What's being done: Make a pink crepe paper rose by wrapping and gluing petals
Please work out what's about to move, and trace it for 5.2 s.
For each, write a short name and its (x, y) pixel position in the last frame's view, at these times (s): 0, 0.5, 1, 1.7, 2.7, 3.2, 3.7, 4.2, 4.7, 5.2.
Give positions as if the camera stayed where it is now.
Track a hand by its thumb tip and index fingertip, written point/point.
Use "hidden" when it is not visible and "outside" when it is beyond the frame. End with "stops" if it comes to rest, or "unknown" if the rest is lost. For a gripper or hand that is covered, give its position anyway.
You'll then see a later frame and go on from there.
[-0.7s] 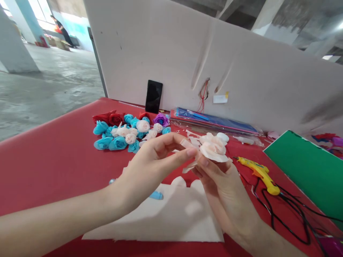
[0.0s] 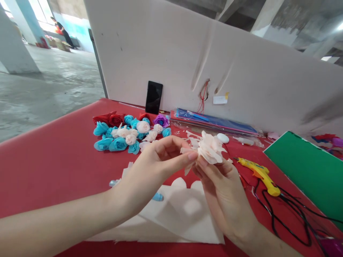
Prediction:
pale pink crepe paper rose: (209, 150) (208, 150) (201, 149) (183, 215) (183, 221) (181, 215) (215, 172) (214, 141) (213, 151) (213, 150)
left hand: (202, 159)/(192, 160) (201, 153)/(187, 160) (181, 140)/(181, 142) (191, 199)/(193, 208) (175, 245)/(189, 235) (195, 236)/(187, 228) (172, 123)/(182, 135) (199, 164)/(196, 150) (196, 153)/(190, 161) (197, 151)/(190, 162)
right hand: (193, 153)/(196, 151) (191, 158)/(195, 155) (190, 161)/(187, 163) (198, 215)/(188, 227) (205, 230)/(203, 231) (201, 224)/(190, 227) (206, 168)/(209, 174) (208, 150)/(208, 153) (201, 159)/(203, 156) (195, 160)/(205, 155)

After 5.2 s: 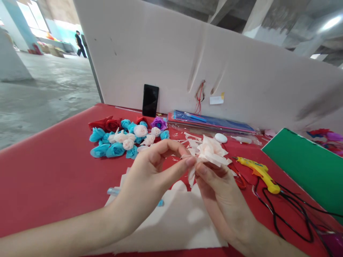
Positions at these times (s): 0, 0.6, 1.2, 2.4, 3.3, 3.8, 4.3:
pale pink crepe paper rose: (211, 153) (207, 154) (211, 158) (203, 147) (194, 142) (200, 146) (205, 147)
left hand: (195, 154)/(189, 166) (191, 151)/(181, 156) (191, 158)/(190, 165) (195, 158)/(193, 185) (190, 153)/(190, 176) (196, 158)/(197, 190) (199, 160)/(211, 195)
right hand: (194, 164)/(203, 158) (190, 160)/(194, 159) (192, 168)/(199, 162) (190, 162)/(204, 159) (181, 173)/(186, 170) (194, 164)/(196, 177) (201, 165)/(209, 187)

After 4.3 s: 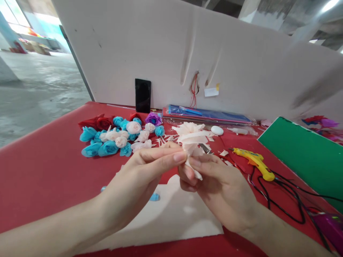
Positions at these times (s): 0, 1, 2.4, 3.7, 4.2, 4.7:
pale pink crepe paper rose: (192, 138) (190, 140) (189, 157) (190, 158) hidden hidden
yellow hot glue gun: (255, 159) (255, 159) (253, 160) (249, 160) (247, 162) (246, 162)
left hand: (187, 152)/(197, 188) (192, 156)/(202, 189) (189, 163)/(184, 188) (190, 165)/(190, 179) unknown
right hand: (186, 158)/(196, 179) (185, 158)/(203, 182) (253, 164)/(256, 161) (232, 176)/(247, 175) (229, 177)/(243, 182) (231, 176)/(245, 184)

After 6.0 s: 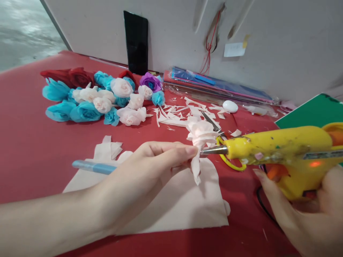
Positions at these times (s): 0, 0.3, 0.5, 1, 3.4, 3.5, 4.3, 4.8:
pale pink crepe paper rose: (202, 136) (203, 136) (203, 136) (205, 138) hidden (198, 127) (204, 127) (207, 130)
yellow hot glue gun: (292, 152) (296, 151) (292, 151) (296, 152) (331, 123) (319, 123) hidden hidden
right hand: (256, 173)/(291, 188) (256, 166)/(294, 188) (255, 167)/(290, 185) (258, 166)/(292, 187) (311, 135)/(303, 147) (307, 131)/(306, 146) (229, 147)/(229, 126) (228, 142)/(227, 141)

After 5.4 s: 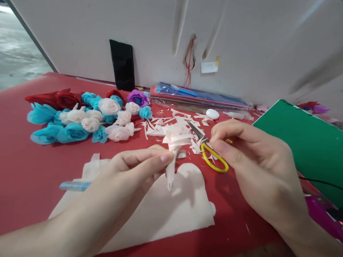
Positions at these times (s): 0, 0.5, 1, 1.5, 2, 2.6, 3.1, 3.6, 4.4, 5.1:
pale pink crepe paper rose: (177, 138) (180, 141) (181, 143) (178, 142) (180, 142) (181, 143) (180, 142) (178, 142) (178, 141) (182, 146)
left hand: (177, 153)/(166, 184) (176, 156)/(163, 188) (182, 156)/(171, 193) (177, 158)/(168, 190) unknown
right hand: (213, 141)/(215, 151) (201, 148)/(199, 154) (203, 145)/(197, 158) (204, 156)/(210, 165) (245, 120)/(249, 121) (250, 122)/(254, 90) (197, 159)/(194, 143) (196, 164)/(199, 180) (215, 141)/(212, 146) (185, 165)/(184, 169)

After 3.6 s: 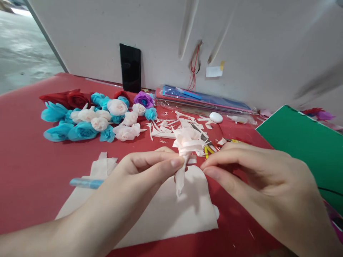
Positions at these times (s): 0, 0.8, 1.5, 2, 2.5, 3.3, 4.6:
pale pink crepe paper rose: (188, 143) (188, 143) (192, 148) (193, 150) (189, 146) (192, 150) (194, 152)
left hand: (186, 158)/(179, 192) (185, 157)/(177, 191) (189, 164)/(179, 196) (188, 166)/(181, 197) (186, 160)/(174, 193) (186, 165)/(180, 196) (183, 166)/(179, 198)
right hand: (205, 166)/(208, 181) (224, 145)/(221, 149) (194, 166)/(194, 170) (194, 172)/(201, 169) (196, 156)/(199, 164) (191, 159)/(190, 173) (180, 177)/(191, 172)

